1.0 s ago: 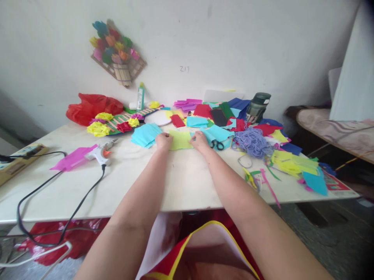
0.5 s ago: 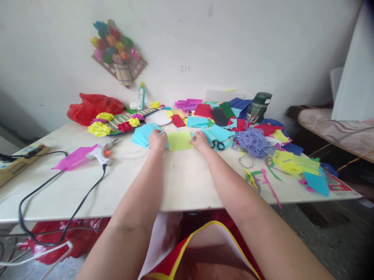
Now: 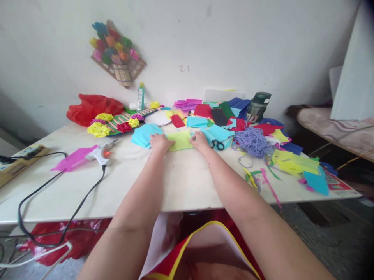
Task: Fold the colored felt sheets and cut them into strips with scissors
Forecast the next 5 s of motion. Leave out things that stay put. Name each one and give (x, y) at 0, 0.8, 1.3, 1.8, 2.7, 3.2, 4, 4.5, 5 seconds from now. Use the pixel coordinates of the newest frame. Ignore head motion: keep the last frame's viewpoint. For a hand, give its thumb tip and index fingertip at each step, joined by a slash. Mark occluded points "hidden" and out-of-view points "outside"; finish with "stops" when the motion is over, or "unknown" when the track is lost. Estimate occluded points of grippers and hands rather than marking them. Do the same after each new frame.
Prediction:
left hand: (174, 141)/(166, 141) (169, 137)/(165, 137) (171, 139)/(164, 131) unknown
right hand: (191, 140)/(191, 140) (194, 140)/(191, 139) (193, 140)/(191, 138) (192, 140)/(187, 138) (174, 150)/(170, 139) (174, 146)/(172, 144) (187, 142)/(186, 136) stops

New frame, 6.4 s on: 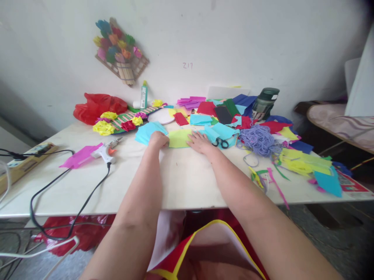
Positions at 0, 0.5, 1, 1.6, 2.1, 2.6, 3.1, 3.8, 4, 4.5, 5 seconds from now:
left hand: (166, 144)/(167, 143) (166, 144)/(166, 144) (165, 144)/(167, 144) (194, 140)/(194, 135) (191, 143)/(193, 138) (189, 143)/(191, 137) (189, 143)/(188, 136) (188, 144)/(188, 137) (188, 143)/(188, 137) (188, 143)/(189, 137) (180, 133)/(181, 128)

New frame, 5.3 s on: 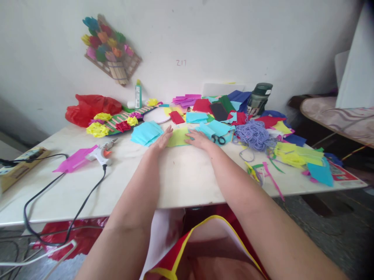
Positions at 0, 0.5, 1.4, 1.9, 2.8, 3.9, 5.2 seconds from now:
left hand: (172, 132)/(171, 125) (172, 145)/(172, 128) (187, 143)/(185, 135) (187, 144)/(188, 137) (183, 142)/(183, 134) (183, 141)/(181, 135) (185, 141)/(185, 134)

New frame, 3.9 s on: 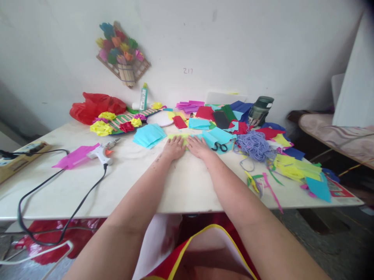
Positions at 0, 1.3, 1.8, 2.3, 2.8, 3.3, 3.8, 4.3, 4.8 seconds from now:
right hand: (188, 144)/(186, 138) (196, 139)/(193, 132) (188, 142)/(183, 137) (187, 144)/(183, 139) (185, 144)/(182, 138) (181, 145)/(180, 140) stops

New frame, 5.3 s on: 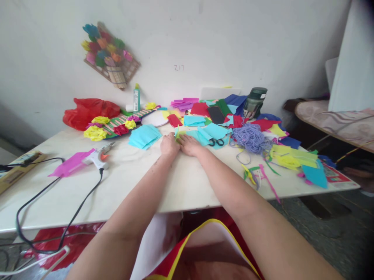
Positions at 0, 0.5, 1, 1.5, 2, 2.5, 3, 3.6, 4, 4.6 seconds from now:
left hand: (175, 144)/(174, 134) (172, 139)/(172, 136) (171, 142)/(173, 138) (176, 144)/(176, 144) (174, 138)/(173, 140) (174, 142)/(170, 142) (174, 144)/(176, 140) stops

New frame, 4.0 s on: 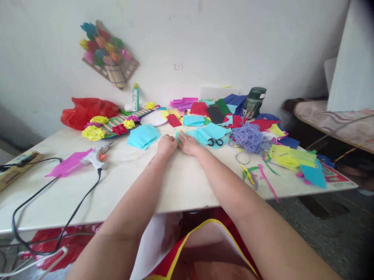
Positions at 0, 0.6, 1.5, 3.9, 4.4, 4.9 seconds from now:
right hand: (177, 143)/(177, 135) (179, 144)/(175, 138) (178, 145)/(177, 138) (186, 134)/(182, 128) (175, 139)/(171, 131) (174, 140)/(172, 133)

